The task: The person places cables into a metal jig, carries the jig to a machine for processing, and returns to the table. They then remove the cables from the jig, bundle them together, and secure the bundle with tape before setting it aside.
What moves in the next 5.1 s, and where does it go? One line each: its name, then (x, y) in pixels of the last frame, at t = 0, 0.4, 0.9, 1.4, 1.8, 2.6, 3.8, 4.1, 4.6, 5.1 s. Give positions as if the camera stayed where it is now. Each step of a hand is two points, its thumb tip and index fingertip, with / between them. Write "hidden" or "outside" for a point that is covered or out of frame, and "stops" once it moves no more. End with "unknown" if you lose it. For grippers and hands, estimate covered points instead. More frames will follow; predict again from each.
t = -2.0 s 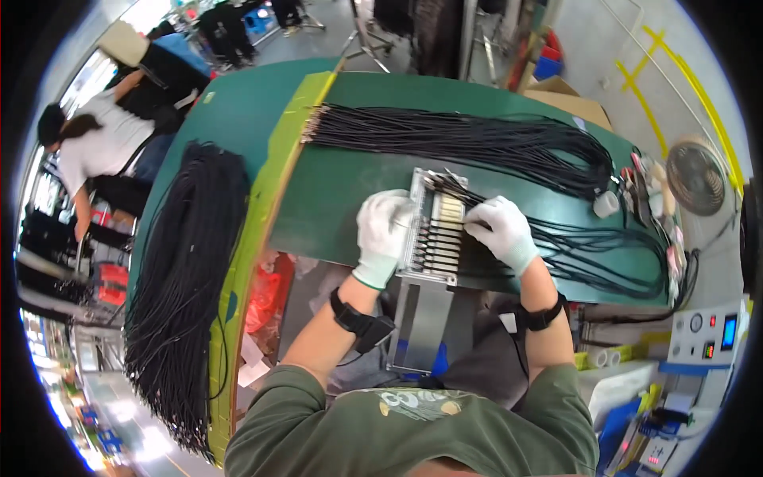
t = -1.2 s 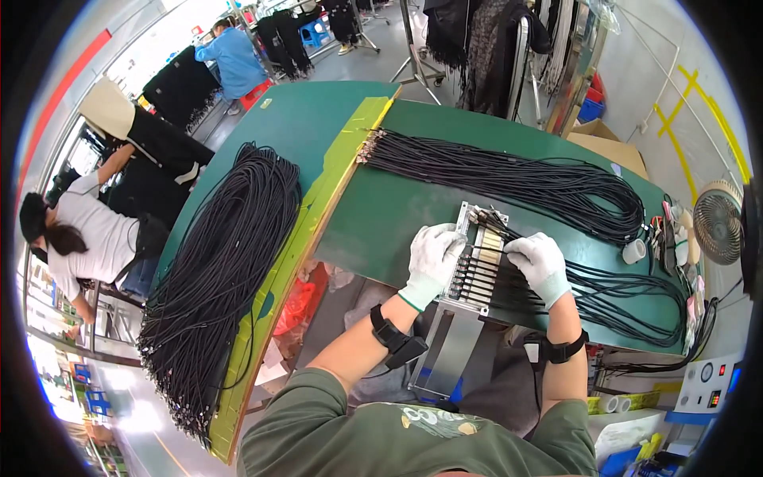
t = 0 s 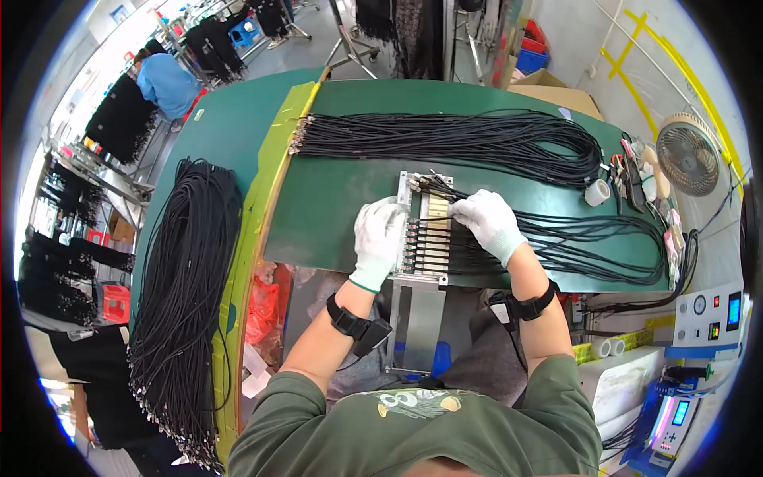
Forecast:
left hand: (400, 214)/(398, 209) (434, 234)/(433, 217) (430, 224)/(425, 214) (418, 215)/(408, 211) (427, 222)/(419, 218) (397, 206)/(392, 201) (436, 230)/(437, 216) (438, 232)/(438, 217) stops
right hand: (458, 216)/(454, 214) (460, 219)/(459, 213) (469, 207)/(472, 202) (459, 218)/(461, 210) (436, 232)/(437, 218) (450, 210)/(452, 206) (465, 198)/(468, 191) (466, 195)/(468, 191) (473, 196)/(472, 190) (475, 196)/(475, 193)

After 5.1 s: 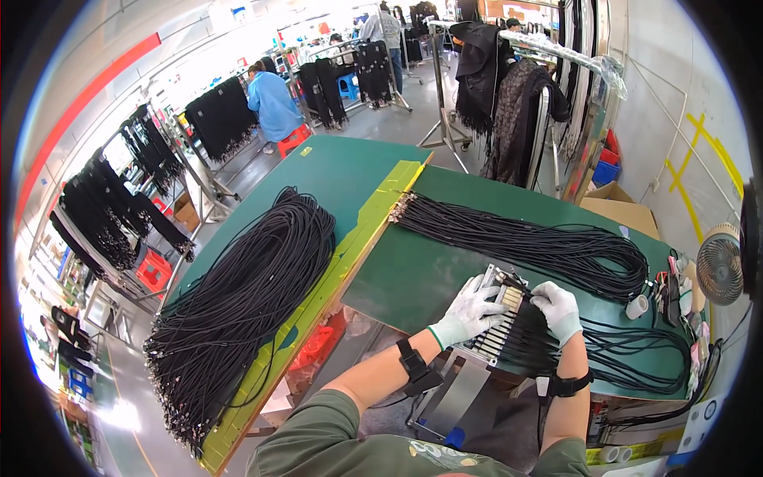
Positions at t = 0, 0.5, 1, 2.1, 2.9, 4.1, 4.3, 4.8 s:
left hand: (499, 321)/(505, 308) (495, 296)/(489, 290) (492, 296)/(488, 292) (494, 304)/(492, 298) (477, 289)/(477, 283) (496, 315)/(500, 303) (498, 300)/(500, 287) (475, 291)/(477, 285)
right hand: (534, 297)/(535, 295) (534, 303)/(533, 296) (528, 308)/(528, 301) (513, 313)/(515, 305) (521, 306)/(525, 303) (532, 294)/(538, 290) (538, 296)/(541, 295) (498, 303)/(499, 302)

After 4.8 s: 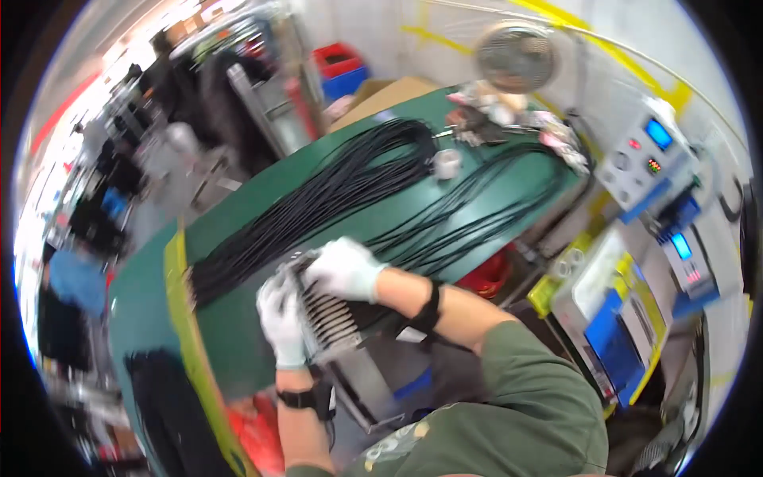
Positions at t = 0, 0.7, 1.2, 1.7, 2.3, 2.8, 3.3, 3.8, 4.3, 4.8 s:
left hand: (294, 293)/(290, 287) (292, 285)/(291, 283) (333, 287)/(326, 276) (328, 280)/(321, 271) (315, 275)/(306, 274) (316, 283)/(311, 280) (290, 282)/(295, 282) (287, 279)/(285, 276) (328, 282)/(320, 267) (310, 273)/(299, 268)
right hand: (318, 285)/(319, 282) (349, 259)/(352, 257) (348, 265)/(349, 260) (347, 230)/(349, 225) (327, 277)/(322, 267) (328, 285)/(325, 274) (332, 267)/(332, 262) (340, 257)/(341, 253) (337, 259)/(338, 254) (343, 251)/(340, 246)

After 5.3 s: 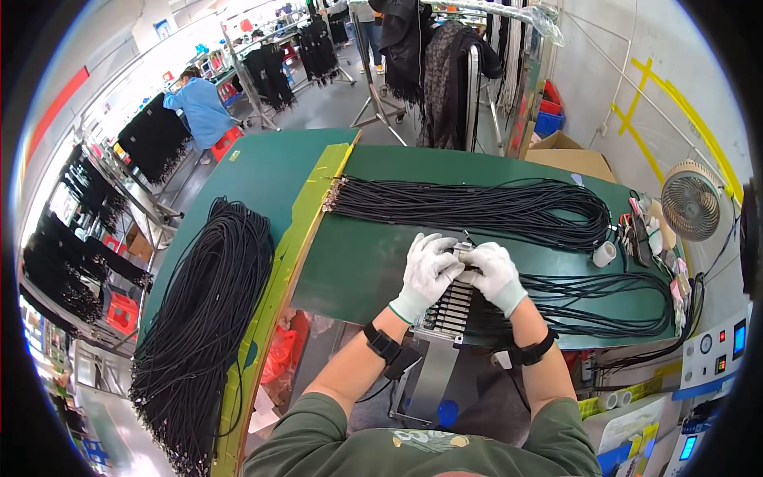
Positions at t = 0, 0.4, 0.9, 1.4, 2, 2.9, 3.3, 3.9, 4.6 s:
left hand: (459, 267)/(453, 261) (442, 254)/(437, 250) (430, 251)/(427, 246) (459, 269)/(460, 253) (462, 274)/(462, 258) (442, 247)/(433, 247) (432, 245)/(427, 245) (428, 248)/(426, 244) (434, 252)/(432, 244)
right hand: (461, 274)/(464, 263) (474, 264)/(477, 258) (484, 260)/(487, 259) (479, 259)/(484, 256) (487, 254)/(492, 252) (488, 262)/(492, 255) (483, 256)/(485, 252) (485, 252)/(486, 249) (484, 261)/(476, 253)

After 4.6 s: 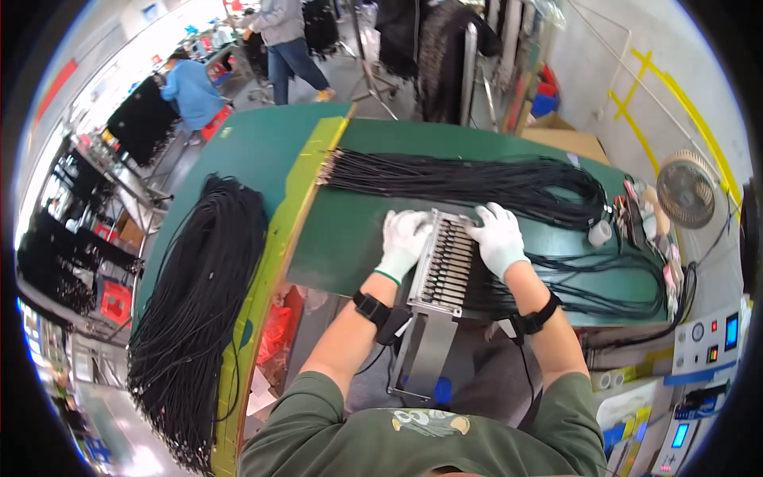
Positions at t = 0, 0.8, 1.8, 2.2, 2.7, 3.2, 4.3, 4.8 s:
left hand: (428, 227)/(426, 219) (416, 255)/(422, 247) (422, 257)/(423, 249) (424, 257)/(425, 248) (428, 255)/(429, 248) (431, 256)/(430, 245) (492, 366)/(493, 368) (493, 371)/(493, 372)
right hand: (478, 236)/(469, 228) (440, 341)/(428, 322) (466, 290)/(471, 263) (529, 301)/(527, 292) (568, 334)/(558, 329) (579, 361)/(569, 356) (604, 476)/outside (613, 470)/(599, 476)

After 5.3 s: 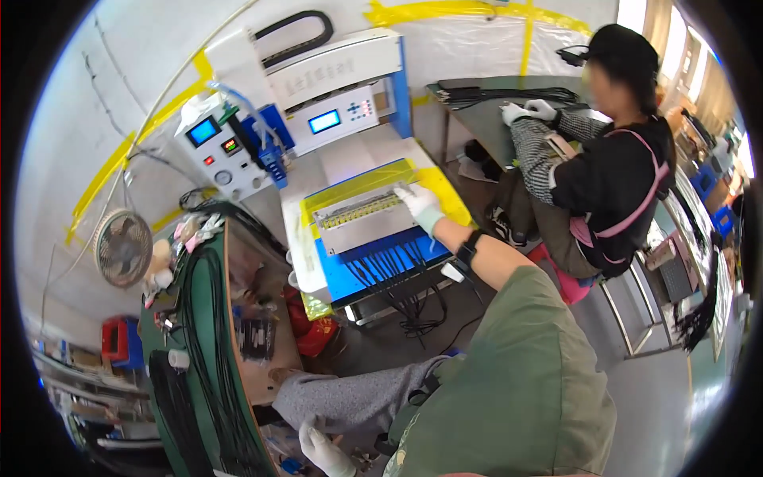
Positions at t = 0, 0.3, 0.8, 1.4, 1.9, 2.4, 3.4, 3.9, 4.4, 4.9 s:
metal cable jig with hinged lid: outside outside outside outside (237, 467) (175, 443) (387, 192) (388, 197) (383, 202) (385, 205)
metal cable jig with hinged lid: (366, 219) (344, 337) (326, 396) (267, 475) (274, 469) (269, 469) (239, 462) stops
small bunch of black cables: (215, 376) (215, 376) (215, 376) (215, 376) (211, 356) (230, 400) (423, 248) (420, 269) (415, 264) (413, 276)
small bunch of black cables: (399, 280) (395, 340) (370, 400) (324, 429) (321, 425) (326, 425) (316, 412) (321, 412) stops
left hand: (308, 429)/(309, 419) (338, 395)/(320, 373) (330, 436)/(311, 417) outside outside outside outside stops
right hand: (393, 189)/(400, 190) (357, 285)/(360, 283) (350, 242)/(356, 211) (220, 463)/(210, 453) outside/(216, 459) (168, 400)/(150, 380) (406, 168)/(413, 168) (399, 180)/(411, 176) (394, 184)/(415, 181) (428, 188)/(431, 178)

